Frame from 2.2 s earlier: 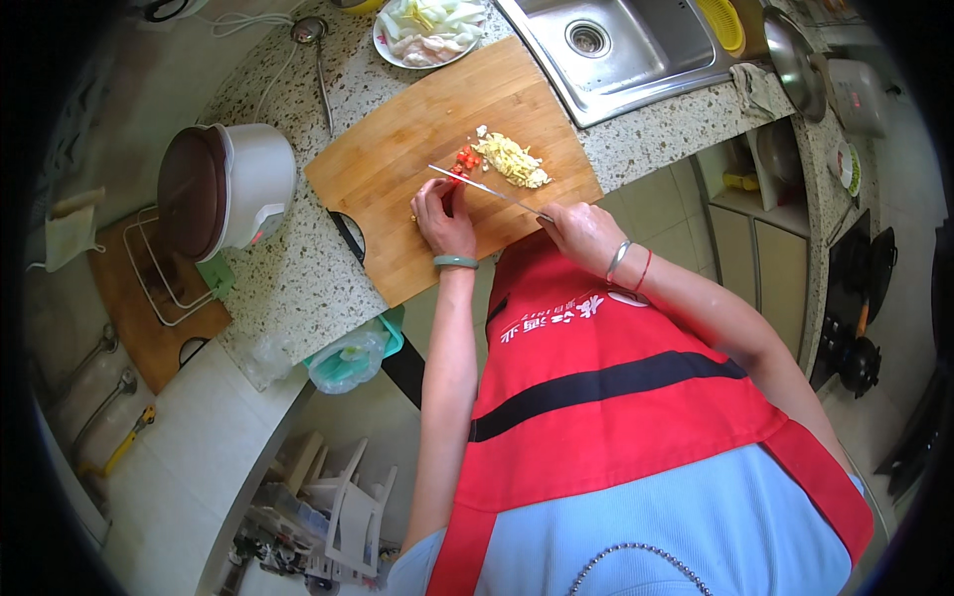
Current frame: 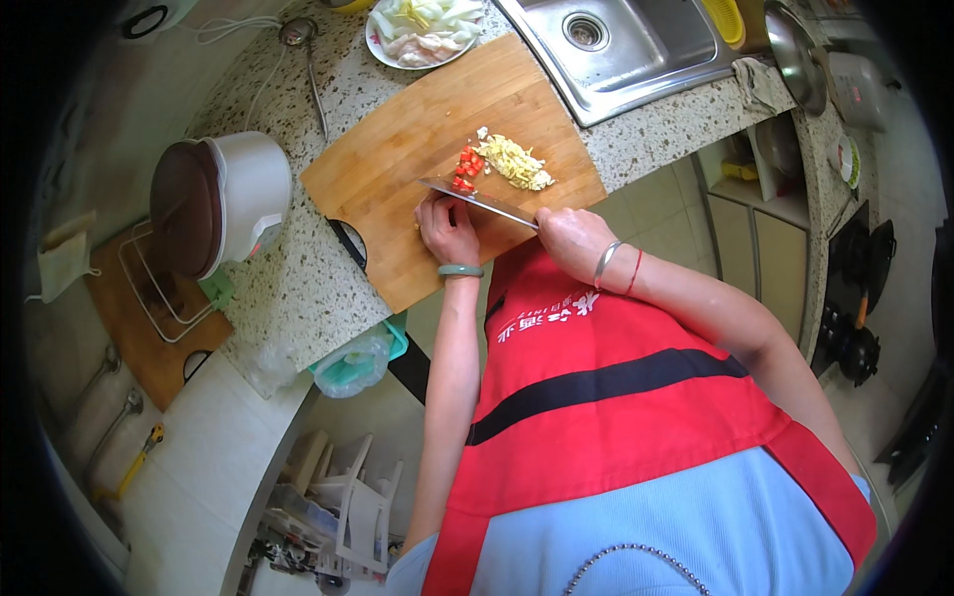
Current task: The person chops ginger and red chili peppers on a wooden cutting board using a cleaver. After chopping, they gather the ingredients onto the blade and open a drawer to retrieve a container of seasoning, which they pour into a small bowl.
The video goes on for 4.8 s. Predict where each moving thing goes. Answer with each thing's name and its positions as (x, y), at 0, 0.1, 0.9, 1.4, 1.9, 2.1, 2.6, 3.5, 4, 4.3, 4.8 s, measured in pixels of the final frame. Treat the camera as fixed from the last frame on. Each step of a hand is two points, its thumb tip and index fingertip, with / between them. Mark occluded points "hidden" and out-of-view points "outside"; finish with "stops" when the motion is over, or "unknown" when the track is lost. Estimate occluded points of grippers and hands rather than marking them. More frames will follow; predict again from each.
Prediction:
steel cleaver with black handle: (486, 203) (481, 202) (491, 191) (488, 206) (480, 203) (471, 202) (484, 185) (475, 208) (474, 181) (485, 203) (482, 208)
right hand: (550, 232)/(553, 231) (543, 231)/(545, 228) (543, 221)/(555, 223) (552, 231)/(558, 229) (544, 229)/(547, 227) (536, 227)/(539, 222) (540, 217)/(552, 218) (543, 236)/(545, 230) (531, 211)/(539, 212) (546, 230)/(553, 228) (547, 239)/(549, 236)

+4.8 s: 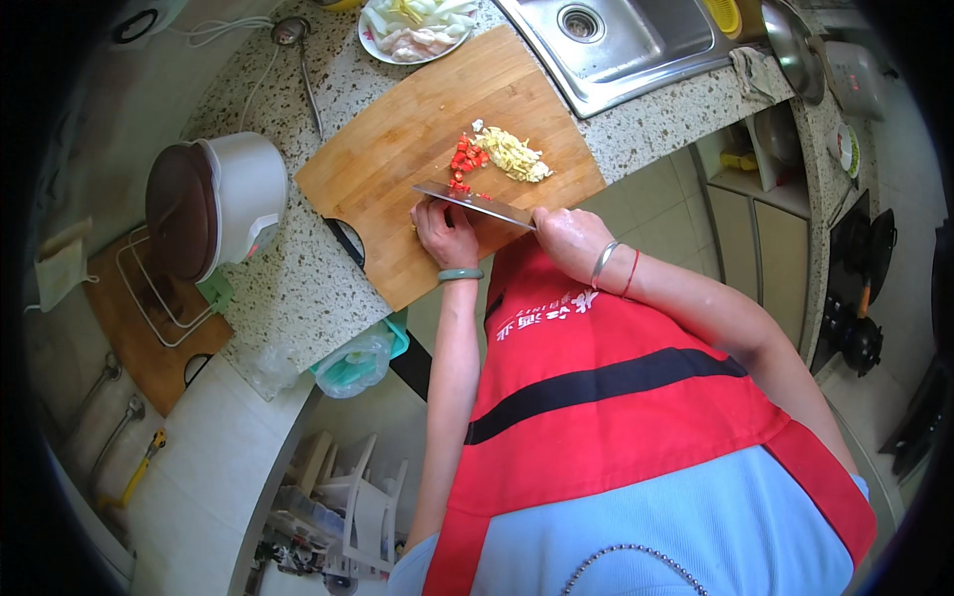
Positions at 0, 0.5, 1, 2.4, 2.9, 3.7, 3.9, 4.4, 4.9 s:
steel cleaver with black handle: (480, 203) (466, 199) (479, 166) (472, 200) (475, 183) (483, 206) (479, 204) (485, 183) (490, 206)
right hand: (546, 232)/(549, 229) (531, 226)/(534, 222) (532, 203)/(545, 207) (538, 220)/(543, 217) (544, 209)/(550, 208) (548, 233)/(551, 231) (543, 229)/(546, 226) (541, 213)/(556, 214) (557, 229)/(562, 227)

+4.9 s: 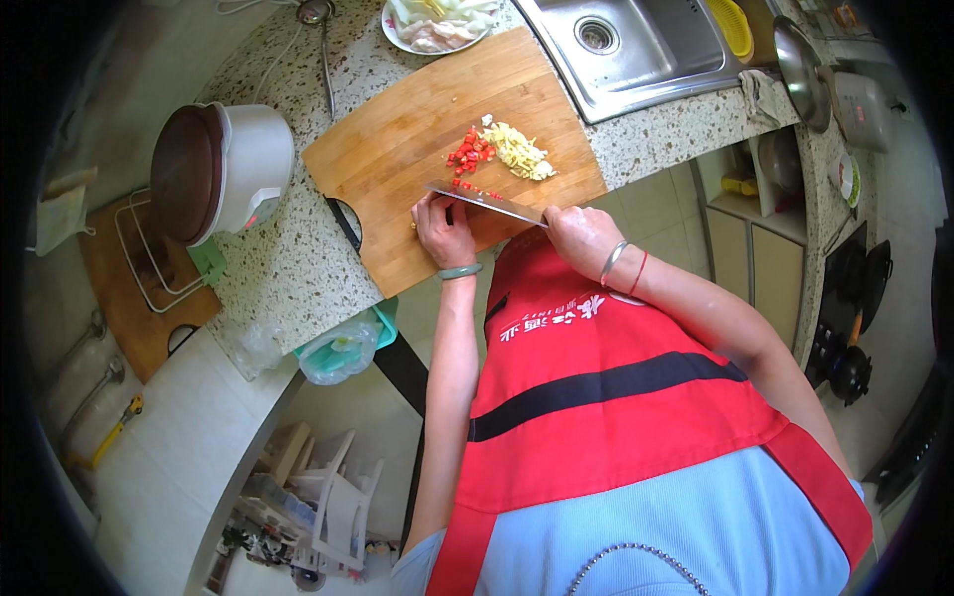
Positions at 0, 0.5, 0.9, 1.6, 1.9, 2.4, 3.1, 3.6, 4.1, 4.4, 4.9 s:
steel cleaver with black handle: (490, 201) (487, 206) (479, 198) (494, 201) (492, 200) (479, 198) (490, 196) (487, 202) (478, 197) (481, 172) (486, 201)
bunch of whole red chili peppers: (450, 207) hidden hidden (451, 208) (450, 207) (450, 206) (449, 203) (451, 196) (454, 189) (456, 185) hidden
right hand: (555, 229)/(560, 228) (552, 235)/(556, 230) (543, 224)/(549, 220) (557, 223)/(563, 220) (558, 229)/(561, 227) (543, 223)/(547, 222) (552, 221)/(562, 223) (550, 231)/(556, 232) (540, 224)/(544, 221) (545, 205)/(555, 207) (552, 230)/(557, 228)

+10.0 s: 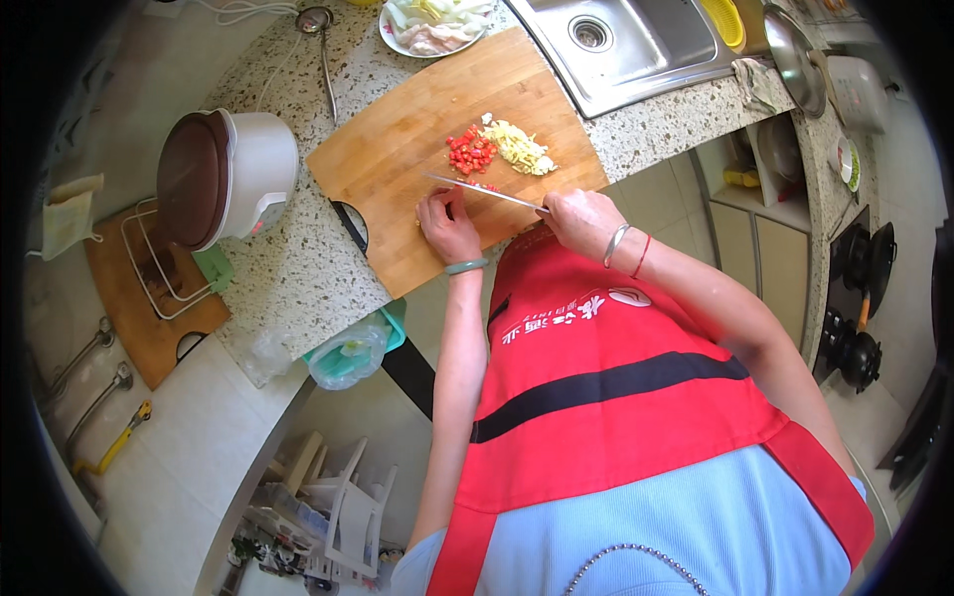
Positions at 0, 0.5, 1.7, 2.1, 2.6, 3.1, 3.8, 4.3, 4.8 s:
steel cleaver with black handle: (489, 192) (500, 192) (502, 199) (500, 193) (543, 182) (552, 177) (595, 167) (584, 173) (550, 157)
left hand: (458, 193)/(453, 197) (466, 189)/(455, 191) (466, 194)/(462, 197) (465, 192)/(461, 196) (439, 182)/(434, 169) (571, 209)/(544, 151) (464, 160)/(463, 136) (442, 129)/(440, 109) (467, 124)/(465, 99)
right hand: (551, 217)/(561, 218) (554, 220)/(570, 221) (567, 228)/(573, 229) (566, 223)/(569, 222) (606, 204)/(606, 180) (599, 198)/(592, 167) (603, 209)/(604, 234) (588, 215)/(584, 238) (554, 199)/(553, 222)

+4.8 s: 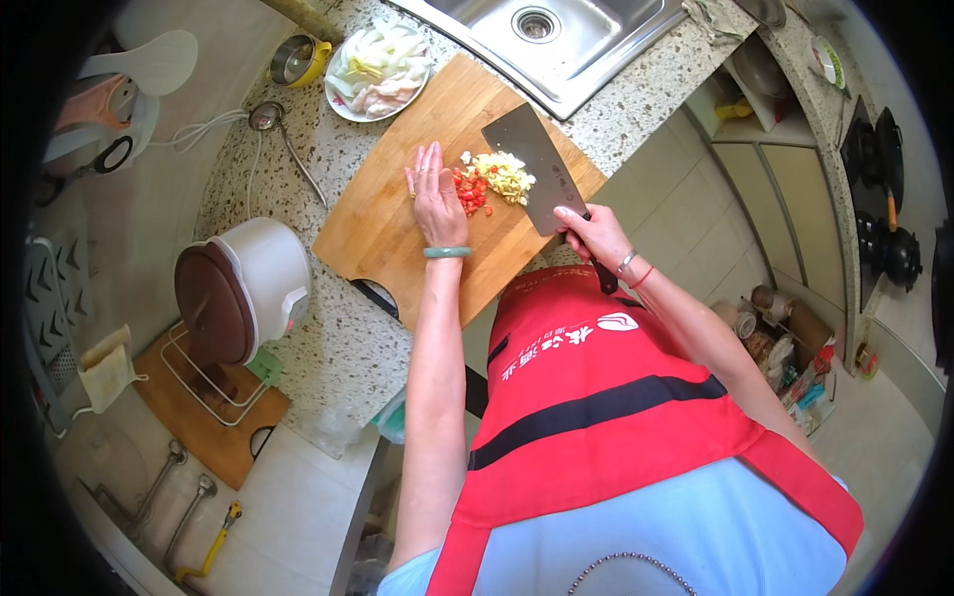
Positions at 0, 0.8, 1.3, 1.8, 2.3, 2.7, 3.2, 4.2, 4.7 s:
steel cleaver with black handle: (540, 170) (501, 199) (495, 212) (503, 215) (518, 219) (526, 207) (527, 212) (508, 224) (491, 225)
chopped red chili pieces: (471, 192) hidden hidden hidden hidden (501, 203) (501, 210) (474, 220) (465, 218)
pile of chopped ginger: (504, 174) (483, 192) (483, 207) (495, 205) (507, 204) (517, 203) (518, 210) (501, 222) (486, 222)
left hand: (447, 170)/(437, 144) (451, 182)/(444, 157) (448, 193)/(448, 167) (502, 187)/(483, 162) (531, 191)/(516, 162) (476, 262)/(452, 244) (459, 232)/(444, 215) (468, 234)/(445, 197) (464, 216)/(450, 196)
right hand: (557, 210)/(564, 232) (518, 242)/(528, 265) (506, 259)/(516, 279) (508, 270)/(515, 280) (533, 268)/(542, 281) (553, 259)/(566, 272) (551, 266)/(564, 271) (534, 278)/(550, 280) (517, 279)/(531, 286)

